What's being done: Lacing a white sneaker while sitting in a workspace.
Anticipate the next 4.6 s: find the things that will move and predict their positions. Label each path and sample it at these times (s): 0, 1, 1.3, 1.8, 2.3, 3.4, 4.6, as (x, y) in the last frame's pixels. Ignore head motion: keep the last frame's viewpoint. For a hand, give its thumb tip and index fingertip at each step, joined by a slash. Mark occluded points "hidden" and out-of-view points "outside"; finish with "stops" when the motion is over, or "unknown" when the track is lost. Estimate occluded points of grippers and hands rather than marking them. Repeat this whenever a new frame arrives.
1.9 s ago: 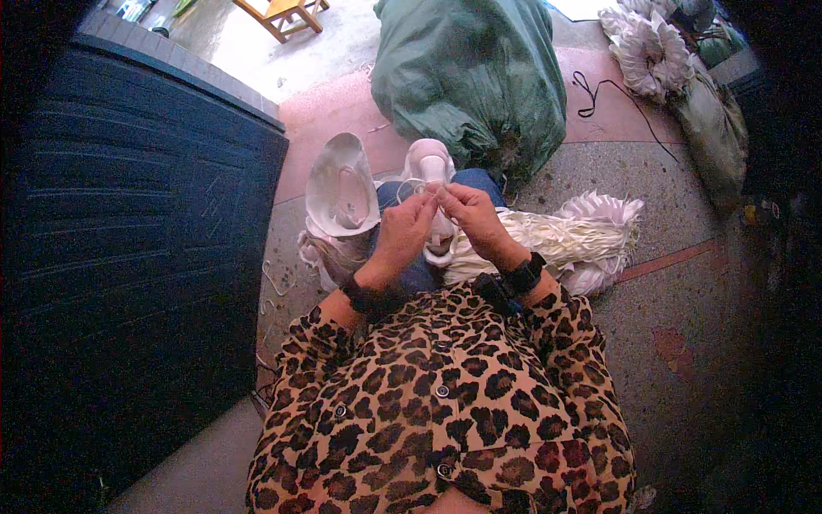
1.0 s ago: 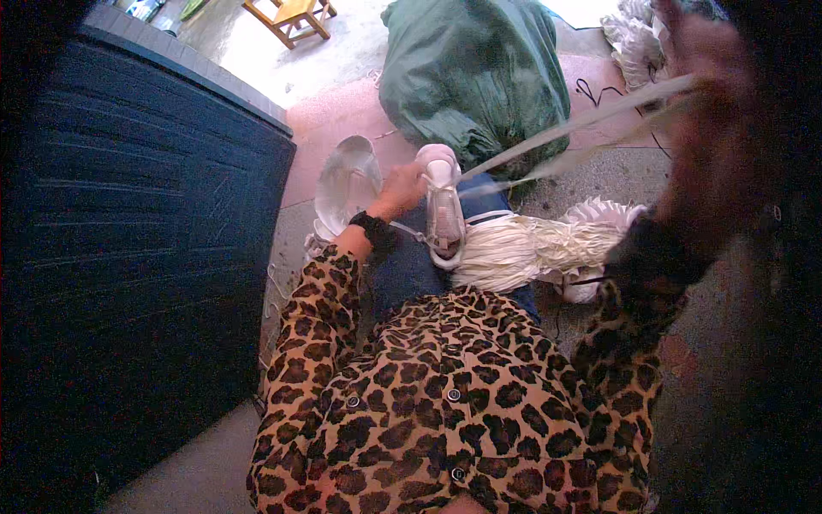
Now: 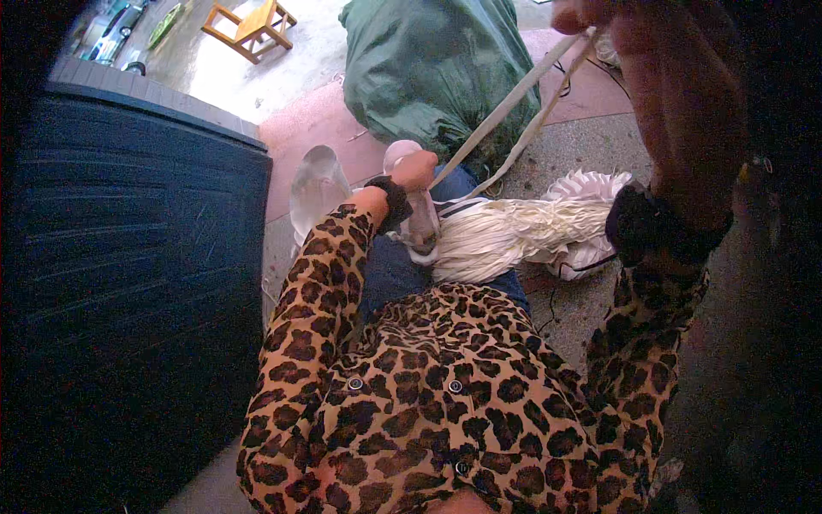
white shoelace: (501, 113) (548, 132) (501, 116) (416, 186) (414, 188) (414, 189) (559, 138)
left hand: (427, 173)/(428, 172) (418, 172)/(427, 167) (406, 132)/(411, 147) (241, 188)/(242, 190) (399, 201)/(398, 202) (404, 210)/(401, 208) (442, 179)/(439, 161)
right hand: (637, 57)/(614, 55) (722, 79)/(708, 67) (730, 84)/(721, 74) (525, 158)/(521, 157) (440, 199)/(439, 194) (431, 205)/(438, 200) (731, 78)/(723, 53)

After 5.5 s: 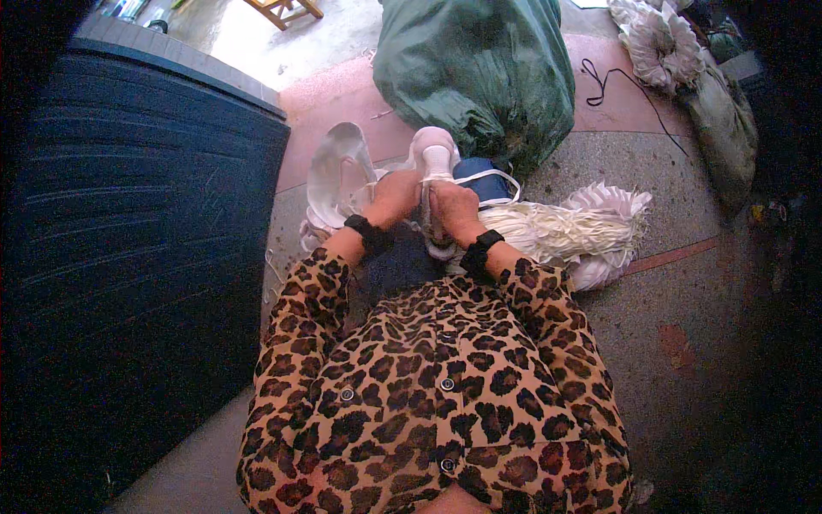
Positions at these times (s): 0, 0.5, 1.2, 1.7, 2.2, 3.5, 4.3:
white shoelace: (446, 179) (452, 177) (440, 177) (464, 160) (523, 123) (436, 185) (436, 184)
left hand: (419, 189)/(416, 183) (419, 181)/(414, 185) (408, 179)/(406, 180) (431, 167)/(426, 164) (430, 139)/(438, 139) (416, 199)/(412, 201) (426, 200)/(421, 203)

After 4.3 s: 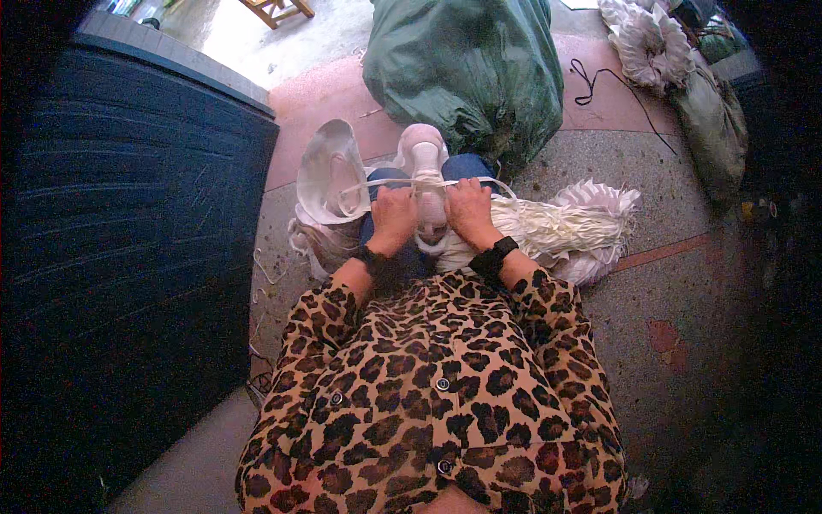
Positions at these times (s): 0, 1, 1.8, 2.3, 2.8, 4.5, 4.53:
white shoelace: (428, 181) (462, 165) (429, 180) (428, 182) (515, 143) (416, 188) (419, 186)
left hand: (417, 197)/(412, 200) (447, 165)/(445, 157) (411, 179)/(407, 165) (408, 176)/(407, 166) (437, 178)/(438, 173) (282, 92)/(292, 102) (239, 76)/(249, 82)
right hand: (447, 200)/(453, 198) (510, 134)/(510, 123) (427, 198)/(428, 197) (423, 203)/(427, 206) (712, 139)/(659, 73) (497, 190)/(496, 200) (467, 206)/(469, 219)

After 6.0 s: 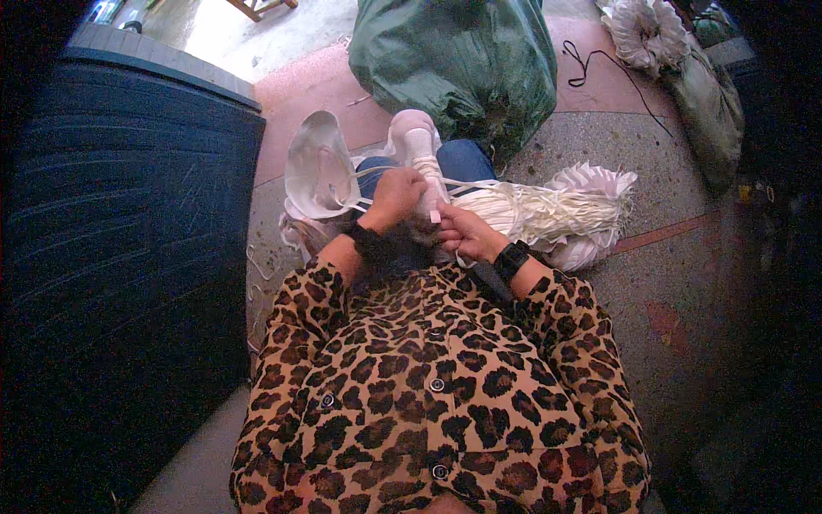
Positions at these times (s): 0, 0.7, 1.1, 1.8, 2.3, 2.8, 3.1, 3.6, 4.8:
left hand: (422, 186)/(418, 182) (426, 182)/(420, 165) (436, 191)/(432, 176) (418, 216)/(426, 206) (420, 216)/(426, 206) (396, 174)/(389, 155) (409, 185)/(405, 159) (190, 260)/(187, 244) (320, 171)/(330, 167)
right hand: (437, 203)/(435, 215) (438, 183)/(437, 179) (458, 156)/(454, 167) (442, 185)/(441, 186) (431, 184)/(428, 181) (420, 189)/(421, 183) (421, 184)/(420, 179) (603, 210)/(598, 209) (502, 135)/(490, 126)

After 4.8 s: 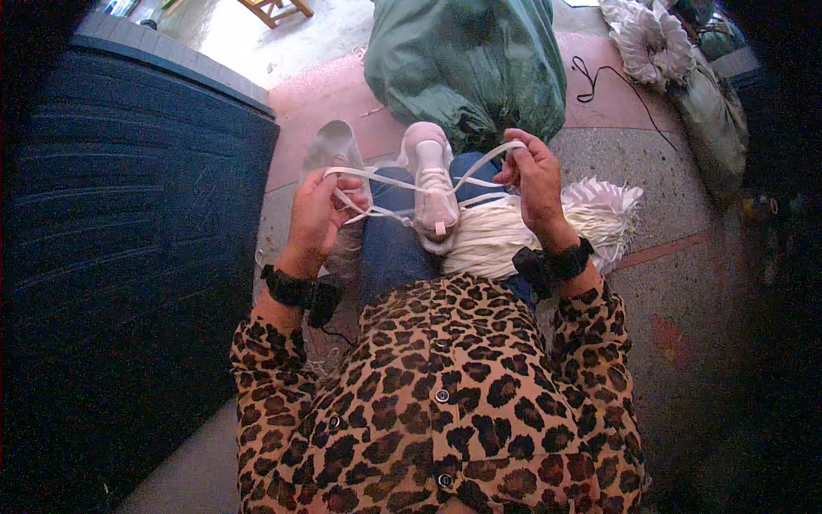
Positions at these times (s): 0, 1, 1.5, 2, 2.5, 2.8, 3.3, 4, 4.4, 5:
left hand: (333, 176)/(343, 174) (402, 201)/(402, 200) (298, 137)/(302, 134) (372, 192)/(377, 191) (440, 242)/(441, 238) (410, 215)/(413, 212) (411, 198)/(411, 207) (421, 193)/(420, 195) (425, 200)/(420, 203) (414, 197)/(415, 191)
right hand: (514, 148)/(503, 138) (476, 195)/(474, 194) (474, 205)/(469, 197) (465, 200)/(465, 198) (459, 200)/(461, 197) (454, 202)/(453, 200) (457, 210)/(467, 204) (462, 204)/(465, 201) (463, 204)/(459, 196) (436, 219)/(427, 210)

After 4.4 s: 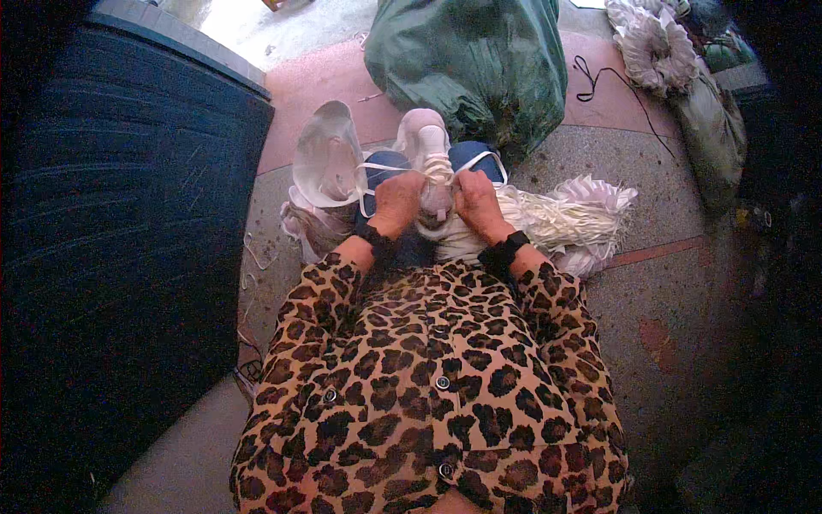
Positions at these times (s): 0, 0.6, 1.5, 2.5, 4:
white shoelace: (435, 168) (432, 166) (431, 168) (491, 142) (429, 178)
left hand: (422, 186)/(417, 189) (412, 182)/(414, 176) (394, 189)/(393, 180) (467, 187)/(474, 179) (401, 195)/(399, 195)
right hand: (460, 192)/(457, 184) (433, 205)/(425, 195) (429, 194)/(431, 192) (593, 99)/(560, 85) (454, 195)/(454, 191)

